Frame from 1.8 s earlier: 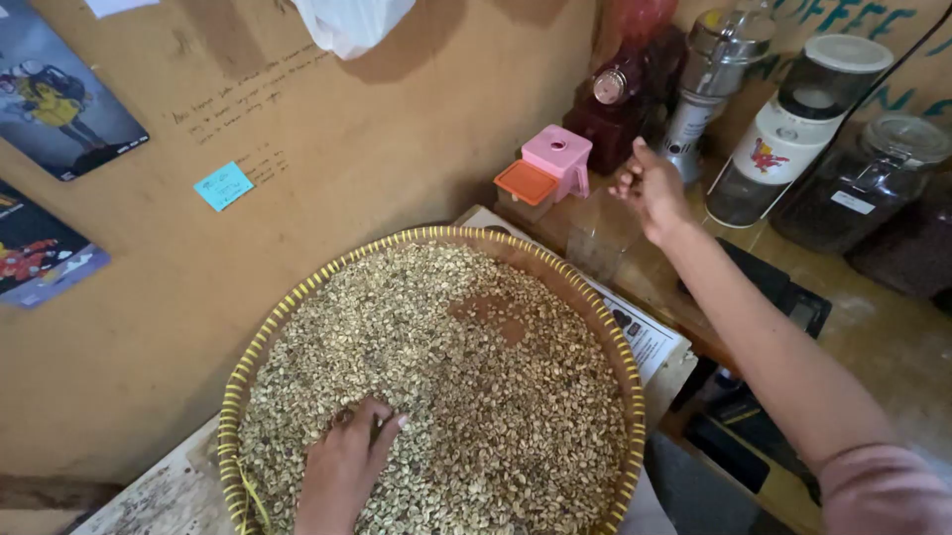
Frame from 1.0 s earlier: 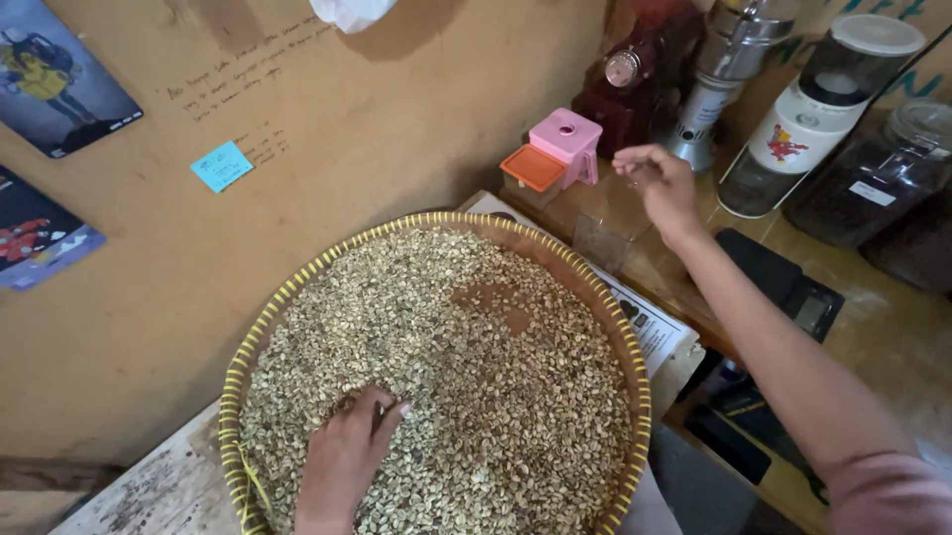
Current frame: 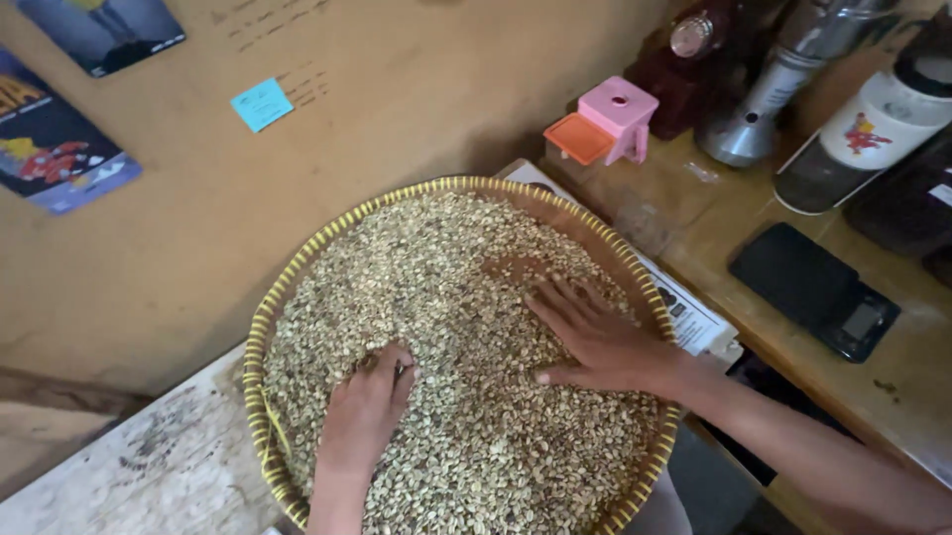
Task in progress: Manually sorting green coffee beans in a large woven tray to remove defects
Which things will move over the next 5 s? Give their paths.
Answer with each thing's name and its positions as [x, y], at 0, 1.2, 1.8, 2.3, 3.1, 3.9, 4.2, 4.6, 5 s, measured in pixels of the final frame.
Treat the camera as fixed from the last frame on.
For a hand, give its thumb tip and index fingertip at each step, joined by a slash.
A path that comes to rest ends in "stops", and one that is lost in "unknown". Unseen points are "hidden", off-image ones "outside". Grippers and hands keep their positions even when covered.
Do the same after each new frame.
left hand: [413, 375]/[409, 372] [368, 346]/[356, 325] [450, 397]/[456, 357] [388, 378]/[388, 340] [392, 337]/[372, 332] [460, 355]/[437, 316] [436, 384]/[438, 335] [362, 342]/[343, 319] [363, 335]/[347, 322]
right hand: [535, 379]/[523, 296] [461, 346]/[416, 334] [467, 284]/[456, 276] [444, 394]/[421, 358] [460, 367]/[421, 349] [457, 278]/[443, 248] [437, 307]/[421, 299] [447, 439]/[414, 360] [461, 419]/[424, 391]

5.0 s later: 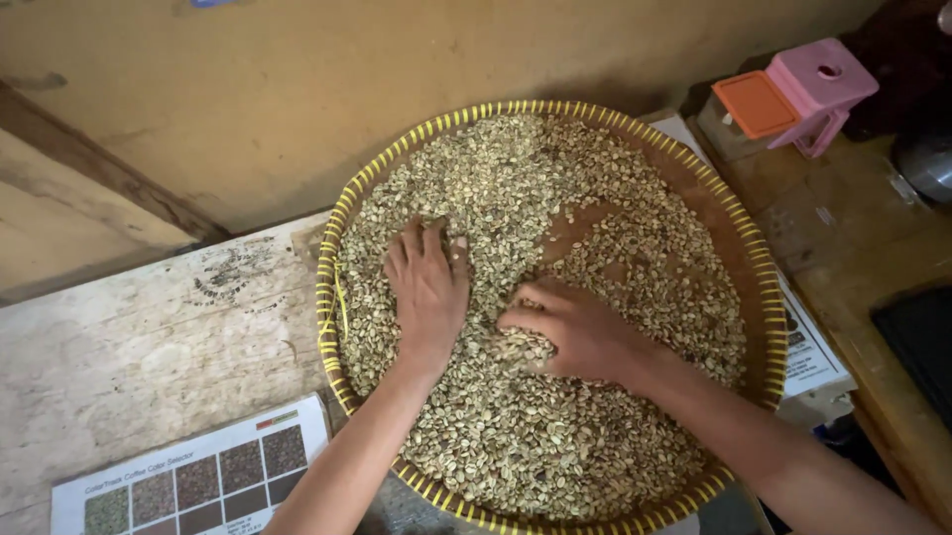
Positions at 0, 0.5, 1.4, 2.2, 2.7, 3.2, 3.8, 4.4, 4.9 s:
left hand: [460, 246]/[445, 227] [545, 307]/[539, 261] [455, 240]/[441, 211] [540, 297]/[506, 257] [550, 414]/[524, 272] [506, 500]/[523, 333] [493, 397]/[501, 277] [445, 292]/[453, 204] [505, 295]/[528, 256]
right hand: [528, 365]/[500, 324] [594, 259]/[564, 233] [489, 273]/[483, 264] [559, 330]/[533, 286] [556, 264]/[526, 234] [579, 414]/[548, 319] [573, 374]/[533, 266] [568, 269]/[519, 201] [597, 320]/[548, 286]

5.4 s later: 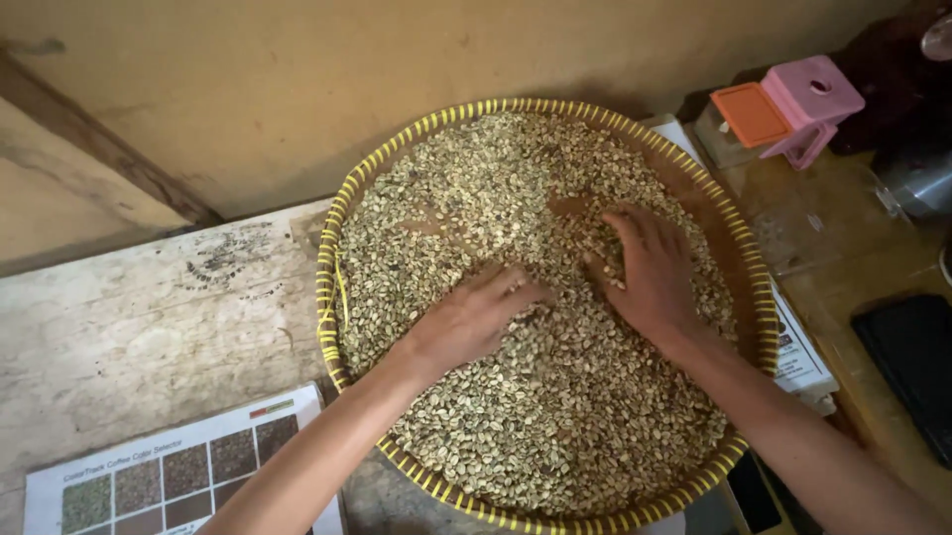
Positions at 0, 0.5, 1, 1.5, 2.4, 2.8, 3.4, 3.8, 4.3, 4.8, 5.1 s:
left hand: [498, 317]/[545, 295] [489, 251]/[464, 218] [554, 368]/[538, 265] [487, 269]/[493, 244] [546, 314]/[527, 232] [547, 309]/[538, 237] [555, 355]/[556, 281] [527, 337]/[532, 281] [469, 267]/[424, 212] [498, 236]/[515, 241] [512, 275]/[536, 301]
right hand: [593, 263]/[601, 211] [512, 356]/[512, 273] [591, 272]/[559, 227] [543, 317]/[525, 273] [558, 305]/[563, 222] [526, 353]/[521, 270] [601, 304]/[577, 272] [617, 337]/[633, 265] [585, 267]/[591, 188] [565, 289]/[544, 280] [577, 264]/[563, 267]

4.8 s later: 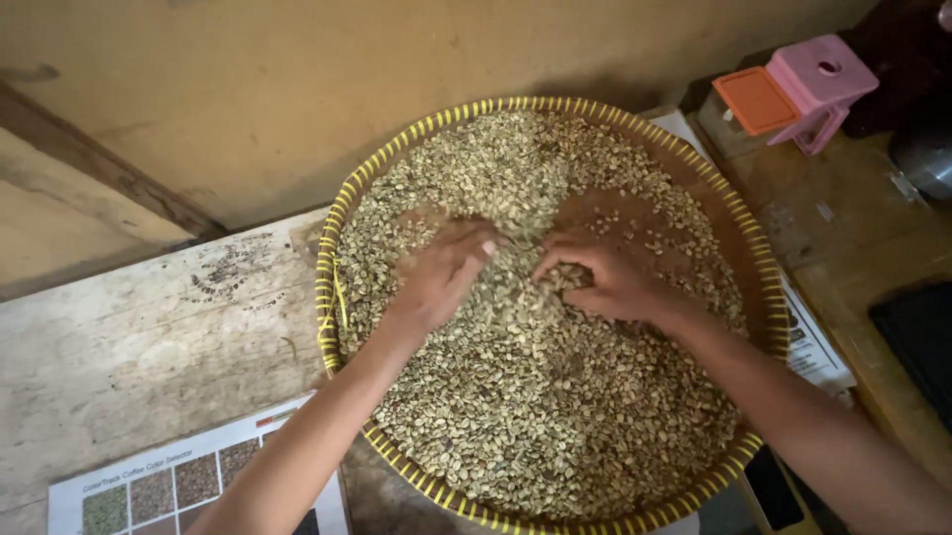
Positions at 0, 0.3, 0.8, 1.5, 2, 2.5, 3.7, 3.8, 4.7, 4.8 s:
left hand: [490, 242]/[510, 245] [504, 282]/[531, 306] [461, 249]/[499, 259] [510, 263]/[499, 225] [530, 283]/[507, 235] [484, 282]/[491, 263] [513, 310]/[518, 300] [515, 326]/[524, 312] [512, 309]/[510, 306] [513, 309]/[510, 306]
right hand: [564, 291]/[541, 283] [572, 268]/[558, 271] [500, 419]/[482, 349] [525, 327]/[504, 267] [549, 321]/[563, 336] [532, 351]/[529, 325] [545, 301]/[539, 288] [552, 310]/[538, 290] [562, 327]/[552, 322] [562, 321]/[554, 319]

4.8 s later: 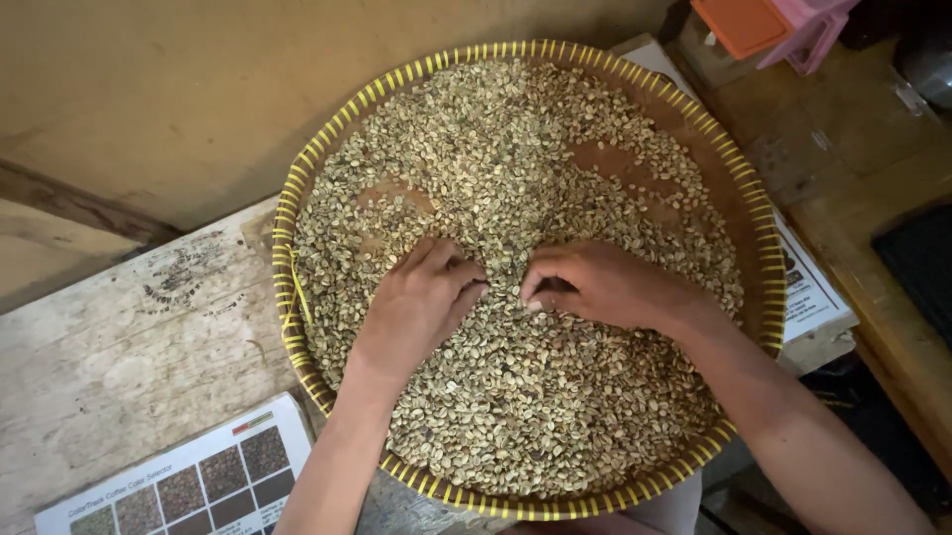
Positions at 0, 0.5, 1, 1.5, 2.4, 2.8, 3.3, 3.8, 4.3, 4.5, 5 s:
left hand: [479, 291]/[477, 289] [498, 307]/[498, 288] [489, 319]/[494, 300] [490, 320]/[487, 297] [488, 318]/[486, 297] [478, 306]/[483, 290] [528, 361]/[520, 333] [481, 303]/[488, 286] [455, 276]/[463, 266] [450, 270]/[455, 252] [452, 276]/[452, 262]
right hand: [531, 302]/[524, 299] [535, 300]/[538, 295] [547, 333]/[539, 333] [540, 352]/[524, 334] [541, 347]/[522, 329] [538, 291]/[523, 295] [549, 269]/[537, 288] [563, 390]/[543, 352] [522, 273]/[522, 252] [533, 258]/[528, 247] [498, 330]/[482, 327]

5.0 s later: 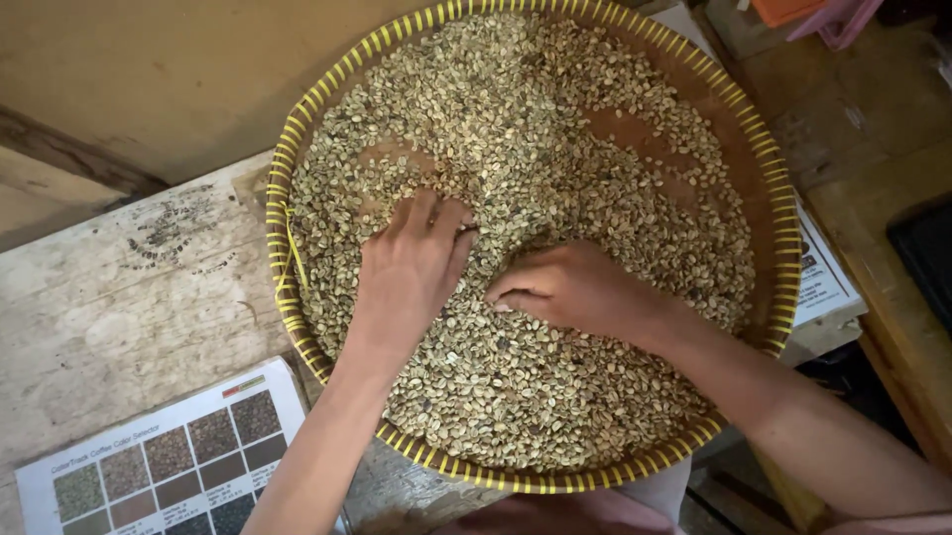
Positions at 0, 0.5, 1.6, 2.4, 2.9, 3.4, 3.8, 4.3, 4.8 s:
left hand: [462, 240]/[463, 225] [468, 241]/[466, 228] [509, 292]/[491, 255] [478, 260]/[479, 252] [476, 259]/[476, 250] [477, 255]/[477, 249] [476, 248]/[482, 243] [485, 274]/[494, 257] [469, 252]/[483, 247]
right hand: [507, 298]/[490, 295] [522, 257]/[510, 283] [562, 223]/[512, 191] [539, 304]/[531, 294] [549, 322]/[530, 312] [543, 323]/[522, 307] [551, 252]/[535, 257] [535, 272]/[530, 263] [534, 287]/[517, 275]

